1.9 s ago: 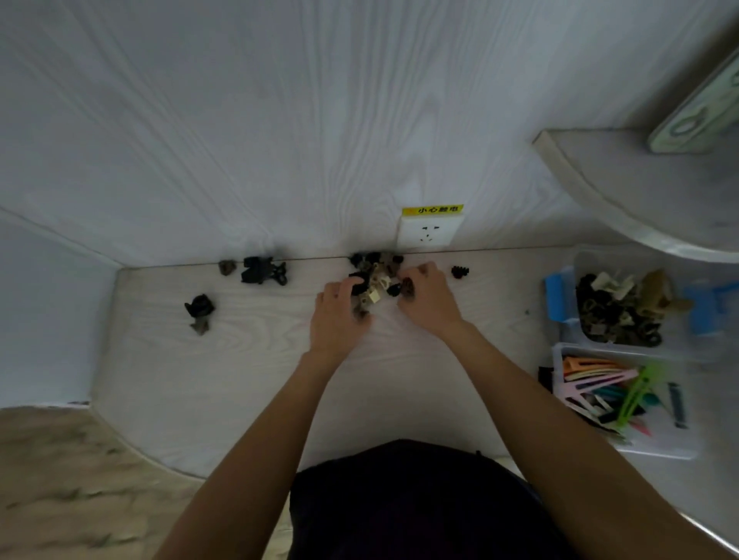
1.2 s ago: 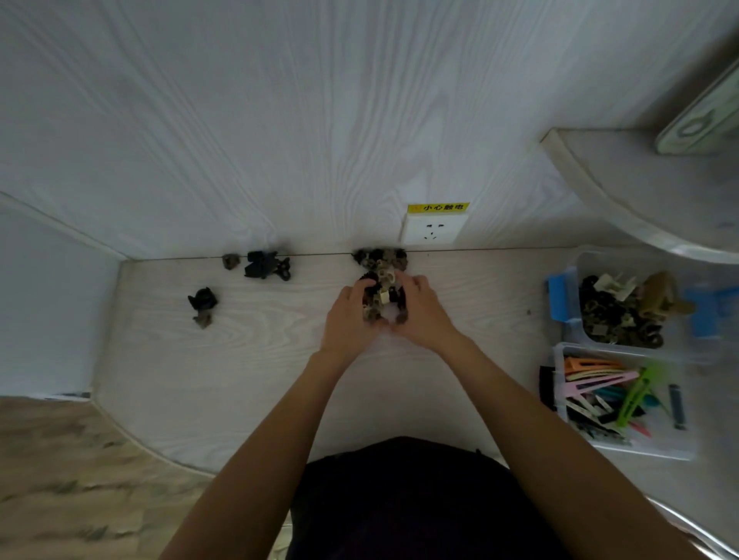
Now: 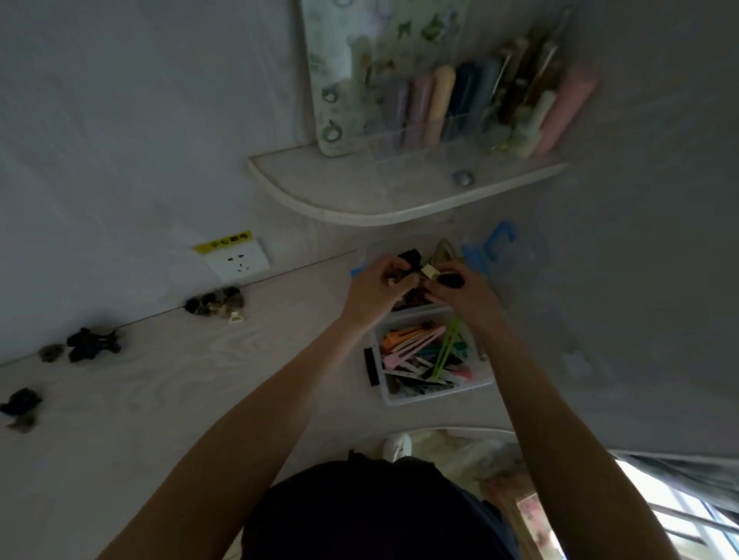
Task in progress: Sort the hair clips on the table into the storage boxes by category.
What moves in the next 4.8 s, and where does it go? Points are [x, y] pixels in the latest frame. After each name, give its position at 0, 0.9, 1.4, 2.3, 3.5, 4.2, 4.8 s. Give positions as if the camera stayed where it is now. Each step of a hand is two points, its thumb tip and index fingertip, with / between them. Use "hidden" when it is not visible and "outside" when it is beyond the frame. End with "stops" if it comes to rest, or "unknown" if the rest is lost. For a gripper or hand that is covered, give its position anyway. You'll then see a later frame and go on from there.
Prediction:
bunch of small black and brown claw clips: [216, 304] [216, 304] [212, 305] [235, 357] [405, 267] hidden hidden
large black claw clip: [92, 343] [92, 343] [92, 343] [92, 343] [92, 343] [92, 343] [87, 360]
few small dark claw clips: [21, 409] [21, 409] [21, 409] [21, 409] [21, 409] [21, 409] [53, 370]
left hand: [416, 277]/[406, 271] [227, 329]/[230, 321] [195, 338]/[170, 304] [229, 370]/[229, 348] [389, 283]/[387, 254] [77, 411]/[17, 398] [63, 388]/[47, 350]
right hand: [423, 281]/[429, 271] [308, 330]/[292, 314] [220, 331]/[219, 287] [226, 372]/[236, 347] [425, 268]/[418, 248] [167, 366]/[155, 328] [81, 375]/[94, 346]

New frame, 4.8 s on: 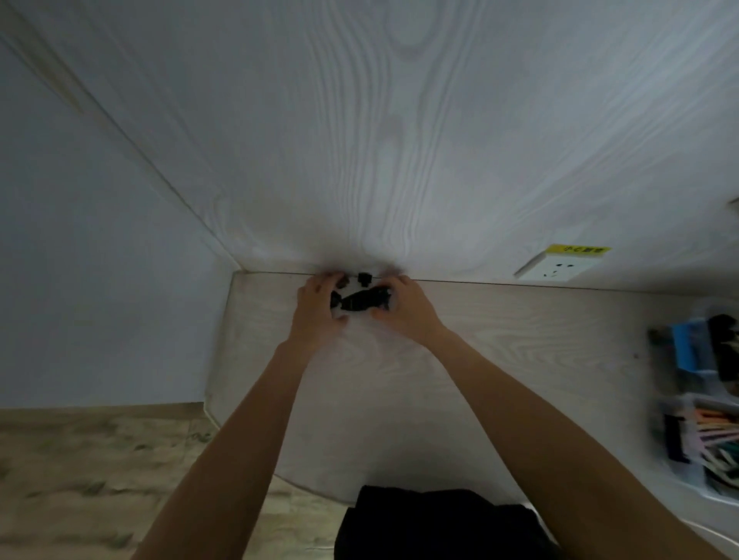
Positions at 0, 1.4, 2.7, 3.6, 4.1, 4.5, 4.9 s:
large black claw clip: [369, 299] [397, 350] outside [738, 340] [713, 342] [699, 341] [721, 342]
few small dark claw clips: [338, 296] [353, 304] outside hidden hidden hidden hidden
clear box with blue latches: [716, 349] [716, 349] [716, 349] [719, 367] [728, 369] stops
left hand: [346, 317]/[339, 275] [355, 312]/[361, 299] outside [694, 389]/[685, 339] [719, 362]/[720, 314] [705, 353]/[698, 314] [723, 381]/[692, 314]
right hand: [371, 314]/[379, 290] [395, 366]/[392, 324] outside outside outside/[731, 333] [725, 366]/[721, 327] outside

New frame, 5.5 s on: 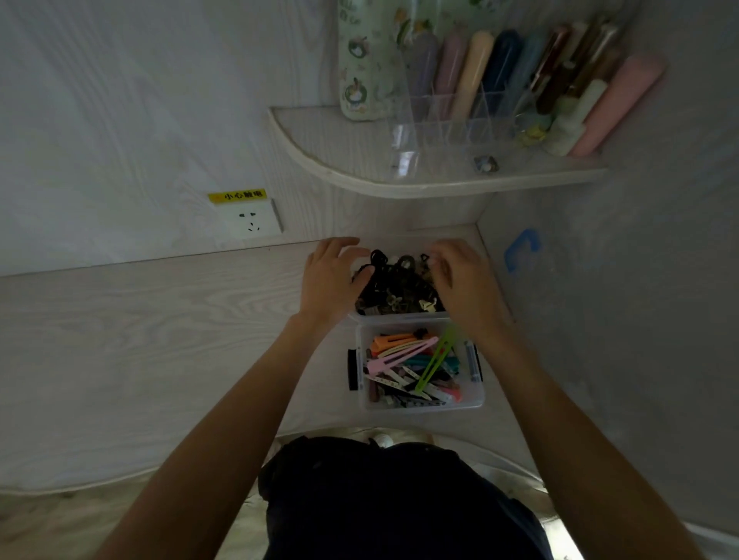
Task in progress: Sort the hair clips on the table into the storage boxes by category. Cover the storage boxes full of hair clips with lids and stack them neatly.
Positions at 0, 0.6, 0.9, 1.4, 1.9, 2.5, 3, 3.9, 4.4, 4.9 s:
large black claw clip: [383, 268] [382, 271] [386, 264] [384, 253] [388, 254] [388, 253] [373, 266] [382, 258] [382, 258] hidden
clear lid with blue handle: [524, 251] [524, 251] [524, 251] [524, 251] [524, 251] [524, 251] [524, 251] [519, 256] [480, 279] [416, 273]
left hand: [369, 265]/[366, 248] [366, 271]/[364, 253] [365, 285]/[347, 238] [387, 243]/[378, 229] [370, 277]/[357, 236] [379, 277]/[361, 235] [360, 285]/[366, 247] [350, 285]/[340, 259] [351, 286]/[341, 263] [347, 271]/[344, 266]
right hand: [432, 258]/[428, 250] [388, 304]/[403, 273] [429, 258]/[422, 249] [417, 254]/[417, 253] [399, 255]/[411, 254] [386, 243]/[385, 243] [381, 260]/[376, 257] [543, 287]/[555, 245] [466, 315]/[472, 289] [364, 307]/[371, 281]

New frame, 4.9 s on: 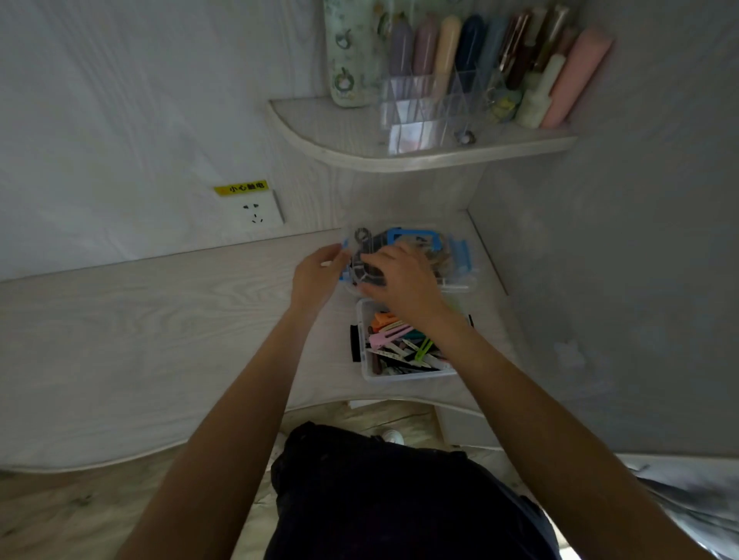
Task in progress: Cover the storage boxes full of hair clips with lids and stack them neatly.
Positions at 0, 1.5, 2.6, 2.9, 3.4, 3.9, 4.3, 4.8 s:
clear box with blue latches: [408, 261] [405, 259] [393, 263] stops
clear box with black latches: [412, 343] [412, 343] [413, 338] [404, 348] [386, 358] [389, 356] stops
clear lid with blue handle: [410, 248] [407, 247] [385, 259] stops
clear lid with white sticker: [566, 350] [566, 350] [559, 352] [508, 357] [386, 352] [390, 347] stops
left hand: [346, 250]/[343, 248] [351, 256]/[336, 249] [382, 335]/[357, 303] [363, 342]/[343, 309] [346, 348]/[342, 324] [348, 351]/[327, 322] [345, 350]/[342, 346] [338, 343]/[333, 335]
right hand: [362, 281]/[368, 258] [448, 253]/[471, 242] [566, 360]/[575, 324] [530, 354]/[524, 337] [384, 387]/[378, 373] [430, 362]/[437, 340] [430, 364]/[446, 344] [433, 358]/[445, 336]

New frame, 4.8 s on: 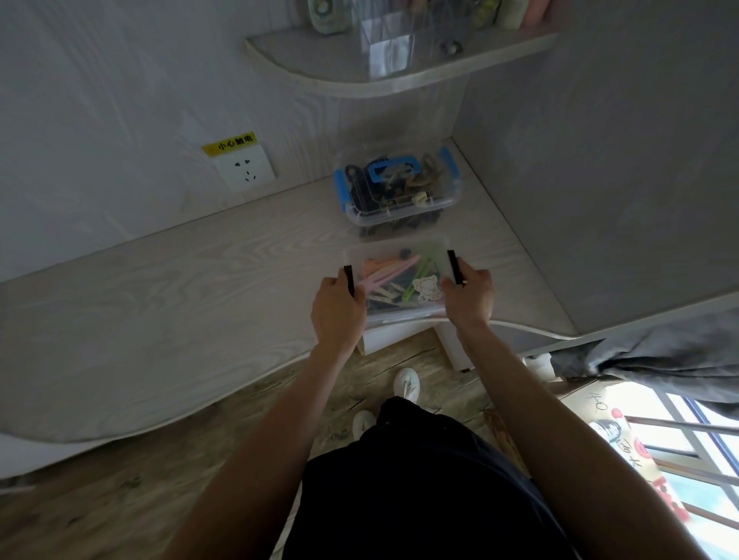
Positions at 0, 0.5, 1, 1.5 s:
clear box with blue latches: [397, 191] [397, 191] [397, 191] [432, 162]
clear box with black latches: [403, 283] [400, 189] [401, 160] [436, 135]
clear lid with blue handle: [396, 176] [396, 176] [396, 176] [439, 148]
clear lid with white sticker: [403, 274] [398, 172] [400, 141] [436, 117]
left hand: [356, 279]/[349, 274] [359, 204]/[338, 167] [348, 198]/[326, 185] [395, 185]/[384, 186]
right hand: [445, 279]/[452, 258] [443, 195]/[449, 165] [461, 186]/[467, 172] [454, 193]/[466, 161]

